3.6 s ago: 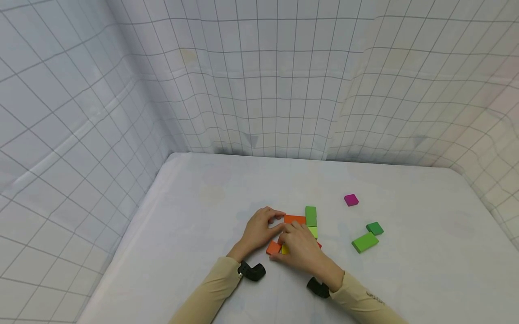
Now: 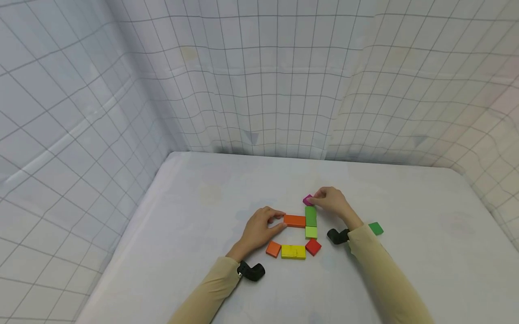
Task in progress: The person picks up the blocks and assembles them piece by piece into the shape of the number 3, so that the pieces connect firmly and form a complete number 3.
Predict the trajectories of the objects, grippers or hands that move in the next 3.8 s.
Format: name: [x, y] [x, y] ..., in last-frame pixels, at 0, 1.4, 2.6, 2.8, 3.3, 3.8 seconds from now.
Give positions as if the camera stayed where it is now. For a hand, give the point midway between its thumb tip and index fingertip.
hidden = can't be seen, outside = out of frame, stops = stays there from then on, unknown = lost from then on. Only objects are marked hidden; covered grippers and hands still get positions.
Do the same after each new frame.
long light green block: hidden [360, 239] [343, 213] [340, 202] [324, 187] [305, 182]
right hand: [304, 201] [352, 241] [337, 213] [335, 203] [321, 188] [303, 182]

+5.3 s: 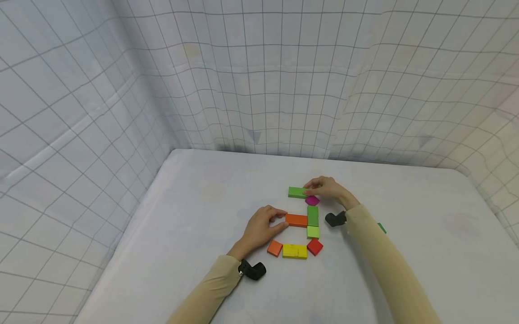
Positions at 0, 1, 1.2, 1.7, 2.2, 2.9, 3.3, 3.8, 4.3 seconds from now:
dark green square block: [380, 228] [380, 228] [376, 229] [358, 216] [343, 206] [308, 180] [288, 182] [283, 189] hidden
right hand: [296, 192] [362, 218] [368, 227] [351, 219] [334, 205] [301, 180] [281, 181] [275, 188] unknown

